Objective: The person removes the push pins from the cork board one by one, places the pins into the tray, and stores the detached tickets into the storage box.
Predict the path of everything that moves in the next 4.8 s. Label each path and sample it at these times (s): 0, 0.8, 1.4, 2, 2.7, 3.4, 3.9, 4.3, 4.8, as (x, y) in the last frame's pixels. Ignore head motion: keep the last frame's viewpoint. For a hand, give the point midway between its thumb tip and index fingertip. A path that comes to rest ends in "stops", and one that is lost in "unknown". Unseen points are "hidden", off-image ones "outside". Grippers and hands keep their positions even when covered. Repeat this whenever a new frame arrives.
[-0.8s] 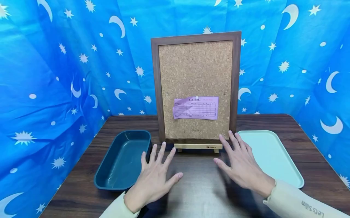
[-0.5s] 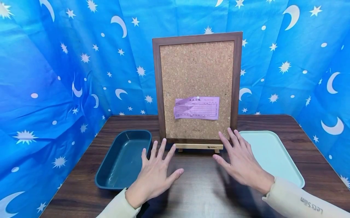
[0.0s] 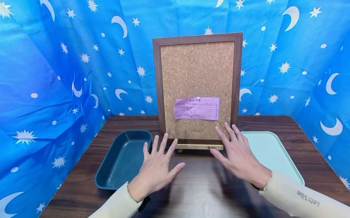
left hand: (174, 149) (175, 138) (174, 130) (167, 121) (168, 111) (170, 110) stops
right hand: (205, 138) (204, 128) (203, 124) (200, 119) (198, 114) (192, 101) (189, 101) stops

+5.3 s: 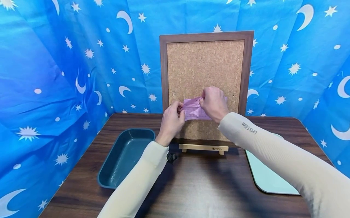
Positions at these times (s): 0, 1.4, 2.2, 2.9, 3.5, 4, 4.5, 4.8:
pink paper ticket: (203, 109) (201, 111) (183, 113) (151, 123) (132, 133) (129, 147) (125, 151) (124, 154)
white push pin: hidden hidden hidden hidden hidden hidden (263, 138) (261, 146)
left hand: (176, 109) (172, 107) (153, 112) (121, 120) (102, 132) (101, 141) (101, 147) (103, 153)
right hand: (195, 100) (198, 104) (211, 106) (227, 114) (233, 122) (242, 129) (249, 136) (249, 144)

